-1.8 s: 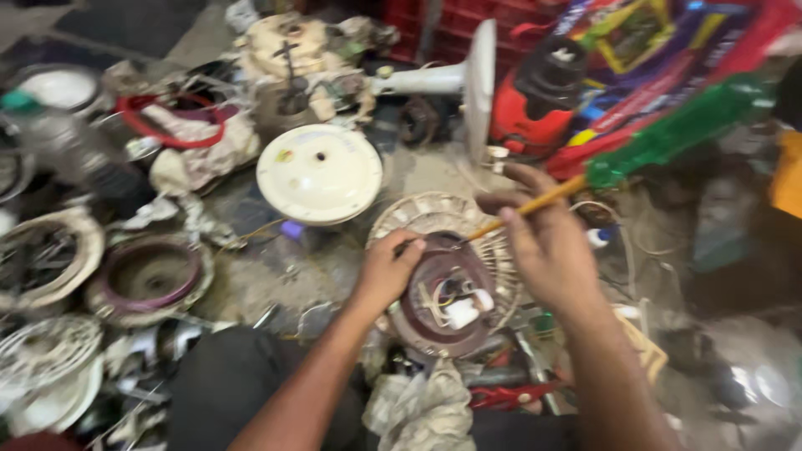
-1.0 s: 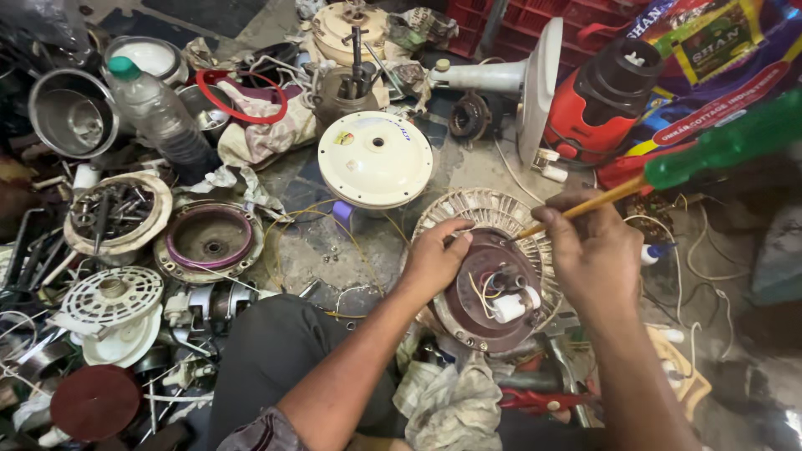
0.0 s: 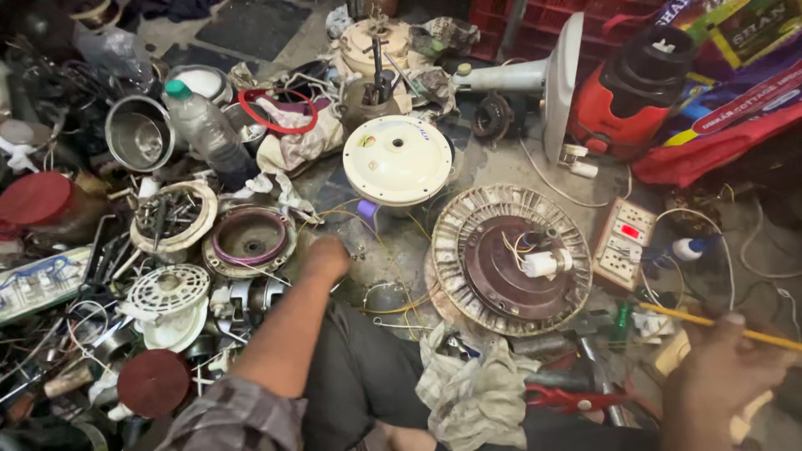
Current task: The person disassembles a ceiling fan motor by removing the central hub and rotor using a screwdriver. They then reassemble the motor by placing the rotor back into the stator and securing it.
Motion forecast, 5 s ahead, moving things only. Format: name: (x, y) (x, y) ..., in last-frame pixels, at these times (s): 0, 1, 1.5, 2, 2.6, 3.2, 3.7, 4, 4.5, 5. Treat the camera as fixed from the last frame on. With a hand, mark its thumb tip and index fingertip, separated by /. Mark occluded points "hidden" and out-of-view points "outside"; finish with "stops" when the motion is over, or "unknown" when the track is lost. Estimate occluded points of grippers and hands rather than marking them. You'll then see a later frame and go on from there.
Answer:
green-handled screwdriver with yellow shaft: (752, 335) outside outside (800, 292) (782, 239) (710, 206) (708, 218) (708, 214) (691, 222) outside
left hand: (336, 251)/(336, 248) (488, 311)/(484, 299) (474, 318)/(470, 270) (474, 300)/(492, 282) (478, 302)/(495, 286) (480, 305)/(493, 288) (480, 302)/(493, 286) (481, 301)/(494, 285) (482, 305)/(495, 287) (482, 307)/(510, 271)
right hand: (725, 324)/(760, 321) (707, 317)/(725, 315) outside (641, 287)/(670, 253) (609, 268)/(631, 230) (570, 269)/(585, 242) (560, 279)/(561, 258) (559, 271)/(572, 258) (551, 277)/(558, 264) (651, 360)/(656, 353)

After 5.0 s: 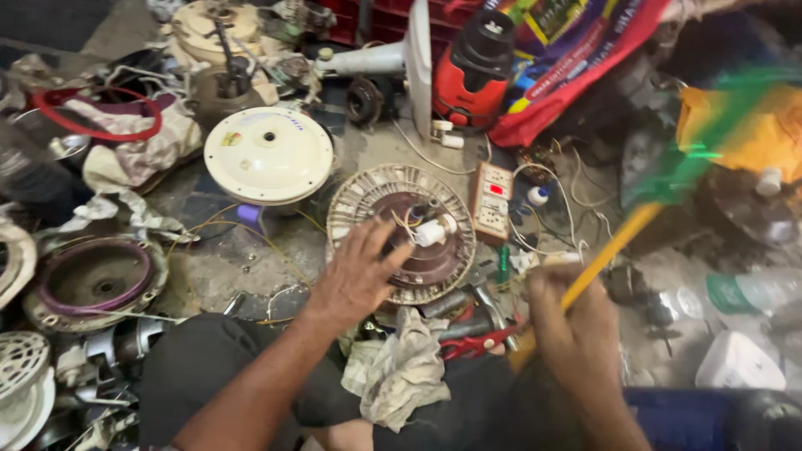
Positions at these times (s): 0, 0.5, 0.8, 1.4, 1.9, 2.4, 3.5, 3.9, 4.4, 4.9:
green-handled screwdriver with yellow shaft: (645, 213) (496, 265) hidden hidden hidden hidden hidden hidden hidden hidden
maroon ceiling fan motor: (411, 239) (413, 215) (414, 202) (407, 182) (422, 205) (427, 221) (406, 250) (399, 251) stops
dark ball-peen hammer: (601, 376) (601, 376) (601, 376) (638, 302) (668, 241) (512, 230) (552, 331) (545, 340) stops
left hand: (390, 285)/(407, 245) (411, 252)/(397, 194) (417, 227)/(391, 180) (336, 180)/(362, 171) (377, 202)/(389, 194) (383, 215)/(391, 209) (395, 301)/(405, 258) (418, 208)/(409, 198) (407, 213)/(402, 198) (421, 210)/(393, 207)
right hand: (529, 292)/(532, 285) (483, 295)/(486, 292) (447, 305)/(470, 288) (466, 287)/(478, 277) (595, 232)/(607, 225) (481, 250)/(476, 226) (499, 311)/(506, 294) (493, 324)/(500, 303) stops

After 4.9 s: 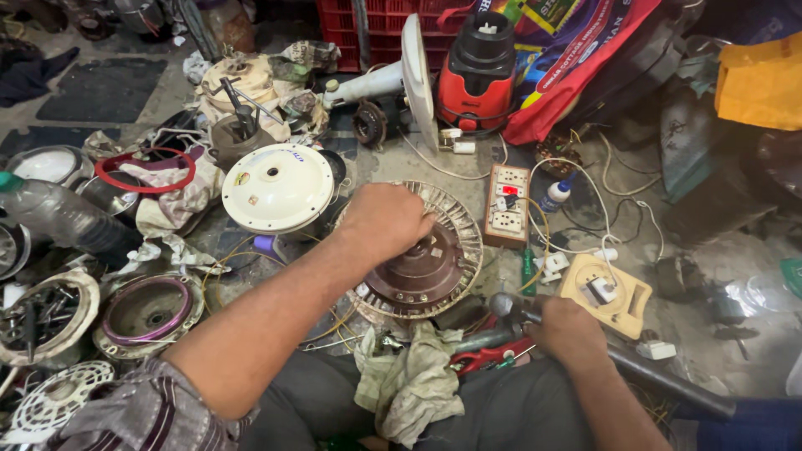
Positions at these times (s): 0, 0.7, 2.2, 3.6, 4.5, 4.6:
green-handled screwdriver with yellow shaft: hidden hidden (694, 257) (530, 172) (511, 182) (544, 187)
maroon ceiling fan motor: (414, 259) (415, 258) (436, 246) stops
dark ball-peen hammer: (591, 341) (578, 322) (580, 351) hidden hidden hidden
left hand: (432, 221)/(405, 221) (417, 226)/(418, 217) (419, 297)/(384, 241) (436, 295)/(390, 235) (432, 285)/(391, 237) (423, 275)/(390, 232)
right hand: (527, 329)/(534, 307) (503, 308)/(515, 288) (648, 267)/(661, 236) (473, 199)/(484, 181) (468, 207)/(475, 181) (487, 206)/(493, 179)

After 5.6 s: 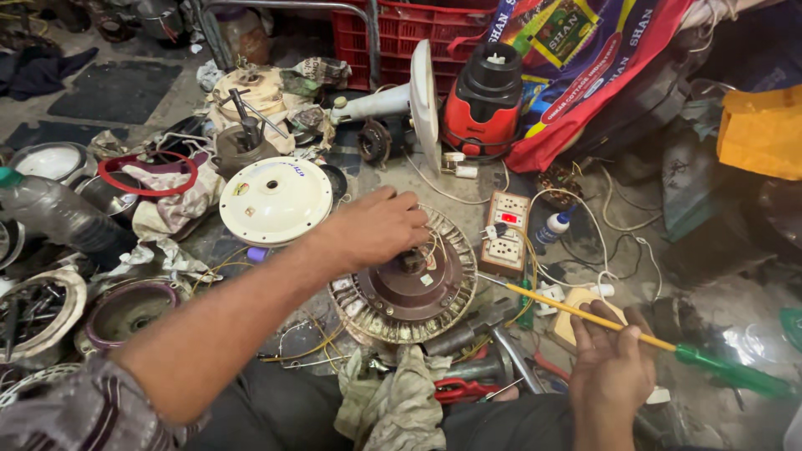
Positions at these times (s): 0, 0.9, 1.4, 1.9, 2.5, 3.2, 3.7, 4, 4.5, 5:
green-handled screwdriver with yellow shaft: (652, 341) (685, 336) (674, 252) (634, 227) (596, 199) (568, 210) (556, 184) (548, 183) (573, 215) (651, 285)
left hand: (402, 247)/(413, 242) (390, 300)/(375, 287) (372, 249)/(366, 233) (372, 257)/(366, 239) (375, 258)/(367, 240) (375, 260)/(368, 241) (372, 263)/(369, 241) (376, 265)/(369, 239) (374, 267)/(369, 242) (381, 238)/(368, 214)
right hand: (639, 329)/(632, 308) (636, 321)/(663, 303) (605, 259)/(653, 226) (573, 237)/(618, 199) (542, 211)/(560, 190) (523, 234)/(526, 204) (515, 215)/(521, 202) (508, 209)/(522, 200) (513, 235)/(520, 227) (593, 276)/(602, 267)

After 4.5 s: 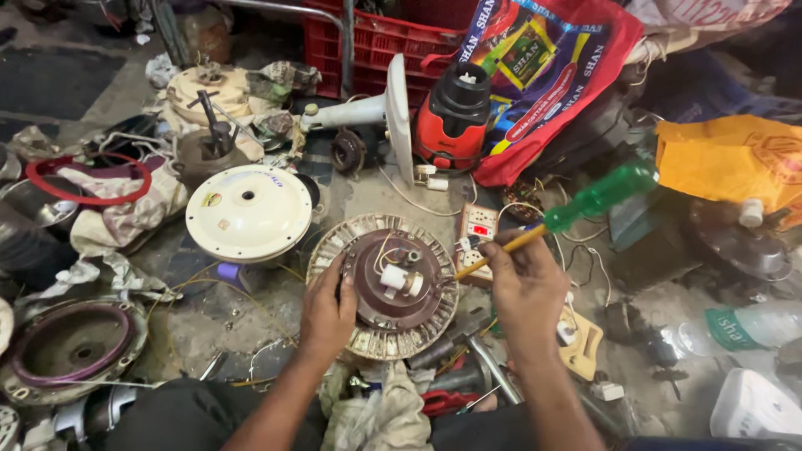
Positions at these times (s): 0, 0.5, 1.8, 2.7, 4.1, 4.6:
green-handled screwdriver with yellow shaft: (545, 229) (607, 292) (573, 284) (595, 276) (435, 325) (469, 280)
left hand: (348, 279)/(342, 254) (360, 251)/(346, 226) (405, 234)/(393, 225) (225, 317)/(225, 316) (320, 368)/(320, 357) (335, 321)/(336, 318)
right hand: (490, 248)/(496, 240) (557, 285)/(564, 277) (559, 279)/(565, 274) (555, 282)/(560, 275) (403, 345)/(397, 354) (431, 304)/(432, 309)

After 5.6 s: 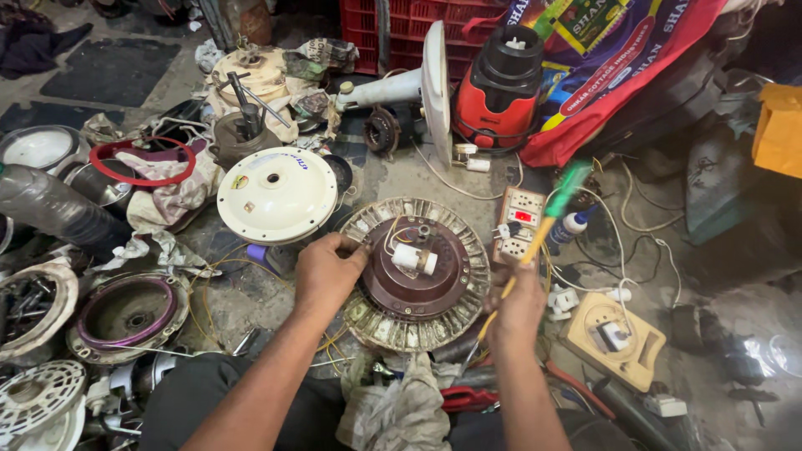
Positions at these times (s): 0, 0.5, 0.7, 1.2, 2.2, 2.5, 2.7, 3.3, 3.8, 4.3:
green-handled screwdriver with yellow shaft: (524, 263) (674, 231) (573, 146) (527, 139) (495, 119) (504, 144) (495, 128) (493, 132) (465, 149) (726, 120)
left hand: (364, 248)/(356, 249) (378, 266)/(363, 249) (391, 270)/(377, 248) (410, 273)/(391, 251) (413, 274)/(392, 248) (414, 273)/(393, 248) (414, 274)/(393, 249) (411, 273)/(393, 249) (403, 275)/(388, 253) (409, 266)/(395, 215)
right hand: (526, 262)/(506, 259) (600, 230)/(605, 205) (460, 193)/(461, 164) (437, 199)/(444, 186) (423, 193)/(432, 167) (422, 200)/(429, 162) (420, 200)/(425, 172) (415, 203)/(424, 170) (417, 213)/(414, 199) (576, 184)/(594, 143)

